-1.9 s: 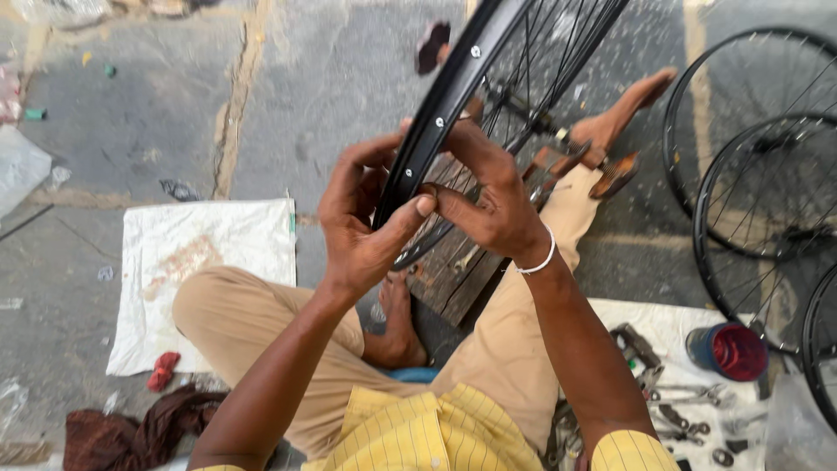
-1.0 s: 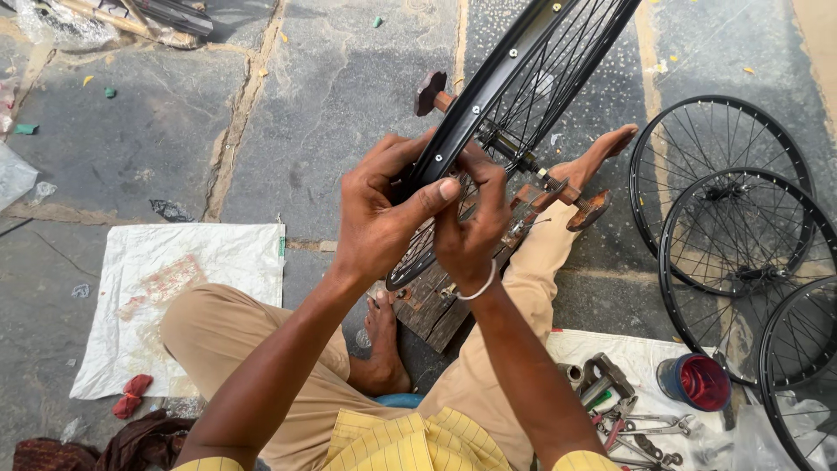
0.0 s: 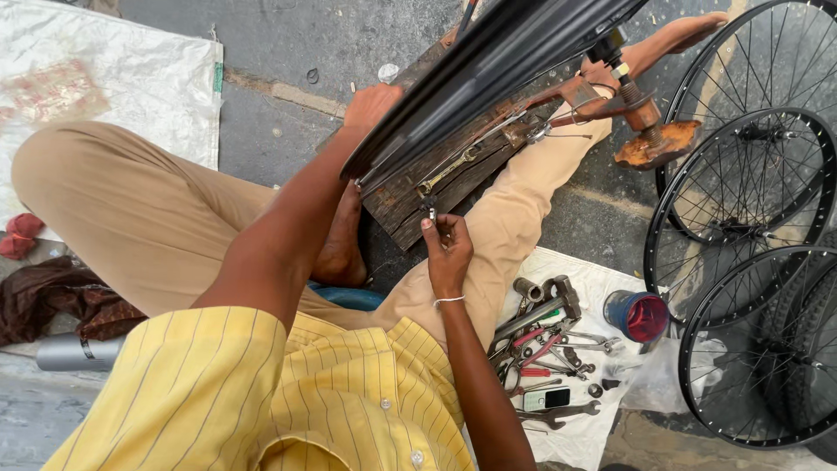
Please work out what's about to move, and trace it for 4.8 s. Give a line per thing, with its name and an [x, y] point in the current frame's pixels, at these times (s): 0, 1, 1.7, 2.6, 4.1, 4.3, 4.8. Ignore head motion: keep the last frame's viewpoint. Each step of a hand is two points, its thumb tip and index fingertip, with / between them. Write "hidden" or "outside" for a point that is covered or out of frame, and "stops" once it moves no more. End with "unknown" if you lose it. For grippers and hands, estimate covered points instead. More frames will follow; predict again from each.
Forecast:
black spoked bicycle wheel: [490, 79] [490, 79] [490, 79] [497, 78] [468, 83] [458, 77] [521, 70]
small round metal spoke key: [430, 209] [429, 207] [396, 198] [380, 203] [384, 204] [386, 211] [464, 176]
left hand: [404, 109]/[393, 110] [416, 107]/[396, 113] [417, 103]/[397, 113] [412, 102]/[394, 108] [402, 108]/[392, 105] [402, 111]/[398, 106] [391, 179]/[393, 177]
right hand: [426, 222]/[433, 223] [425, 217]/[433, 216] [378, 209]/[402, 201] [366, 187]/[386, 198] [374, 184]/[392, 195] [367, 196]/[388, 187] [463, 193]/[482, 166]

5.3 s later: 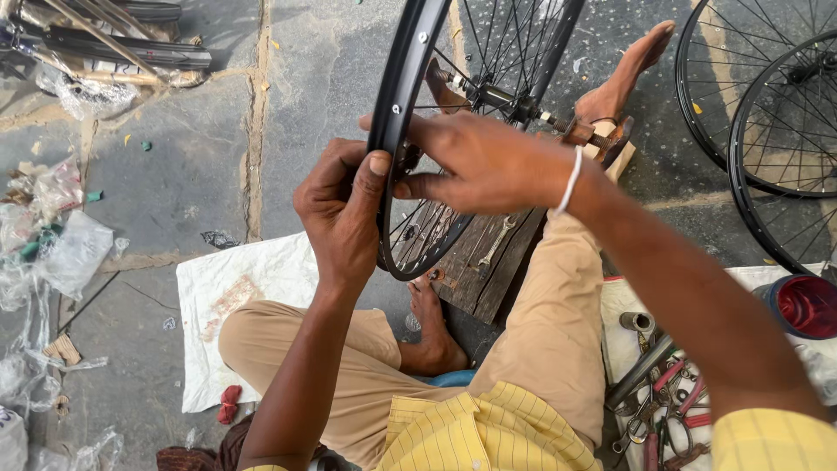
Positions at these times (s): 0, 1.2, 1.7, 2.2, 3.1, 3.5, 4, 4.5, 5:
black spoked bicycle wheel: [477, 98] [478, 105] [464, 119] [412, 172] [493, 111] [493, 111] [493, 111] [493, 111] [484, 113]
small round metal spoke key: [407, 160] [399, 138] [419, 109] [501, 252] [474, 274] [475, 273] [474, 272] [408, 273] [396, 275]
left hand: [380, 156]/[389, 160] [375, 131]/[375, 130] [391, 82]/[382, 73] [365, 205]/[367, 206] [436, 201]/[419, 209] [437, 199]/[417, 210] [437, 197]/[421, 205] [434, 199]/[417, 205] [429, 197]/[415, 203]
right hand: [395, 193]/[377, 142] [392, 134]/[404, 114] [426, 126]/[430, 109] [508, 253]/[504, 252] [475, 278]/[476, 277] [475, 280]/[477, 276] [473, 278]/[476, 275] [396, 282]/[414, 272] [374, 269]/[381, 258]

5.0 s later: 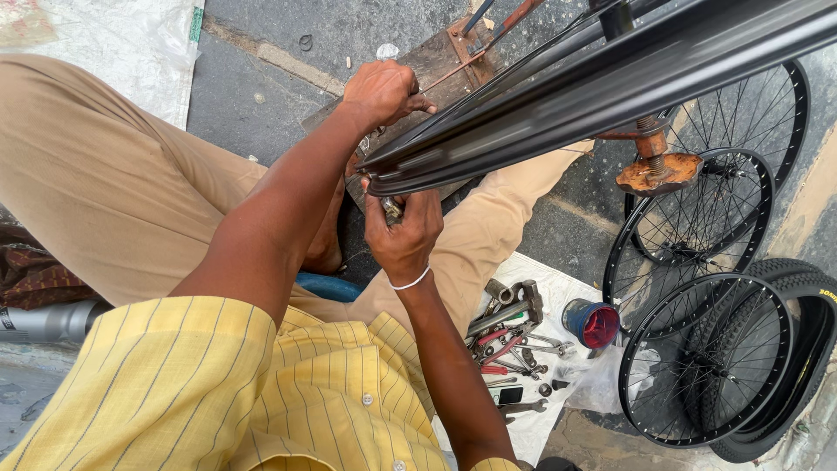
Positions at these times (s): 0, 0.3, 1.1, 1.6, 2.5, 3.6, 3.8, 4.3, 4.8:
black spoked bicycle wheel: [582, 89] [584, 90] [530, 84] [486, 87] [539, 81] [736, 183] [732, 176] [754, 188] [580, 153]
small round metal spoke key: [390, 209] [385, 206] [418, 243] [392, 214] [488, 180] [627, 144] [670, 155] [716, 158] [712, 176]
left hand: [432, 107]/[407, 98] [435, 107]/[409, 98] [424, 102]/[415, 98] [425, 97]/[412, 95] [373, 157]/[375, 151] [679, 154]/[648, 149] [680, 140]/[650, 132] [727, 124]/[683, 125] [582, 57]/[577, 31]
right hand: [363, 182]/[384, 179] [372, 183]/[385, 178] [392, 192]/[429, 230] [383, 183]/[400, 194] [478, 202]/[506, 176] [608, 170]/[646, 136] [651, 148]/[705, 150] [664, 186]/[727, 169] [680, 196]/[676, 198]

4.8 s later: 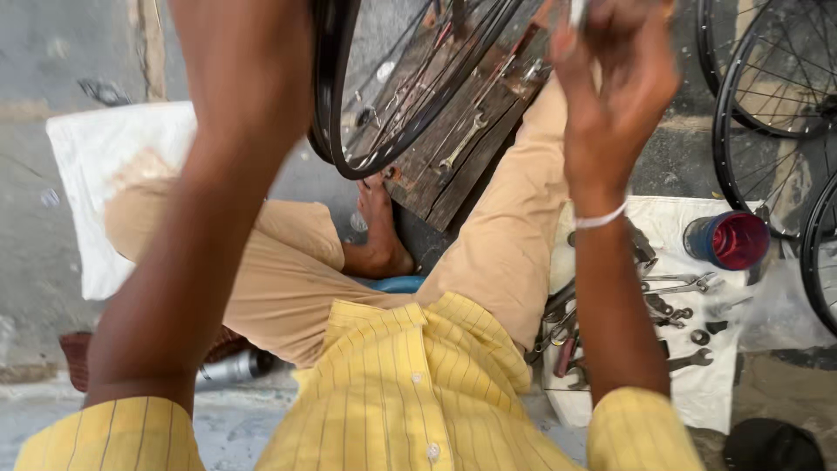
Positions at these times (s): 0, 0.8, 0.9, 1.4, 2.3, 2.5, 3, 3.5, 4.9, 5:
black spoked bicycle wheel: [412, 72] [359, 153] [359, 153] [359, 153] [359, 153] [355, 152] [368, 149] [378, 148] [479, 30] [473, 32]
small round metal spoke key: [577, 13] [427, 160] [425, 165] [427, 166] [427, 164] [427, 166] [428, 165] [430, 164] hidden hidden
left hand: [332, 11]/outside [379, 206]/[381, 215] [383, 209]/[384, 222] [388, 212]/[388, 224] [391, 199]/[366, 175] [378, 190]/[364, 169] [299, 164]/[288, 157] [325, 163]/[313, 153] [388, 147]/[351, 81] [389, 145]/[352, 74]
right hand: [554, 50]/[571, 54] [419, 170]/[426, 161] [421, 170]/[426, 159] [422, 171]/[427, 158] [424, 171]/[429, 159] [424, 172]/[429, 161] [423, 170]/[431, 163] [423, 170]/[429, 163] [371, 122]/[374, 65] [369, 122]/[385, 63]

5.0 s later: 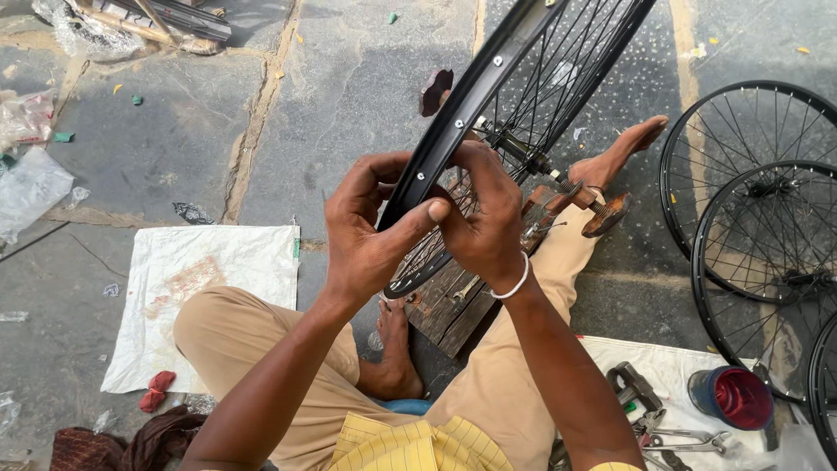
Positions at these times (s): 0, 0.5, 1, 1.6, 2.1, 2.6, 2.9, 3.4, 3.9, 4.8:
black spoked bicycle wheel: [507, 137] [519, 142] [477, 179] [422, 231] [422, 231] [422, 231] [422, 231] [422, 231] [407, 237] [404, 234]
small round metal spoke key: hidden [470, 159] [568, 167] [460, 264] stops
left hand: [441, 204]/[420, 158] [462, 205]/[448, 146] [405, 194]/[422, 188] [392, 281]/[397, 287] [404, 291]/[407, 293] [407, 290]/[409, 295] [408, 289]/[410, 293] [416, 289]/[412, 283] [423, 279]/[413, 262] [413, 272]/[404, 265]
right hand: [426, 190]/[443, 154] [443, 193]/[468, 164] [553, 184]/[571, 176] [454, 272]/[460, 264] stops

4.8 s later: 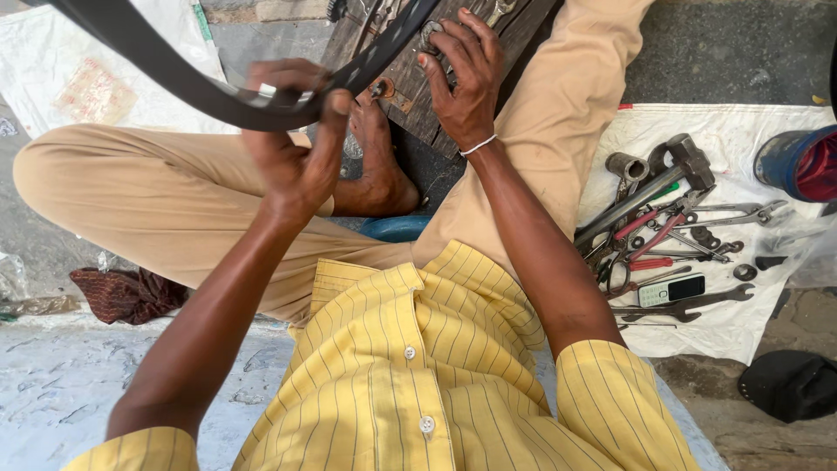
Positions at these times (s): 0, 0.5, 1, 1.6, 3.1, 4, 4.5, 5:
black spoked bicycle wheel: [255, 55] [272, 40] hidden hidden [304, 56] [304, 56] [285, 51] [294, 49]
small round metal spoke key: [433, 38] [436, 33] [300, 26] hidden [450, 39] stops
left hand: [344, 95]/[325, 82] [356, 91]/[336, 58] [323, 130]/outside unknown
right hand: [424, 55]/[434, 37] [421, 49]/[432, 30] [291, 50]/outside unknown

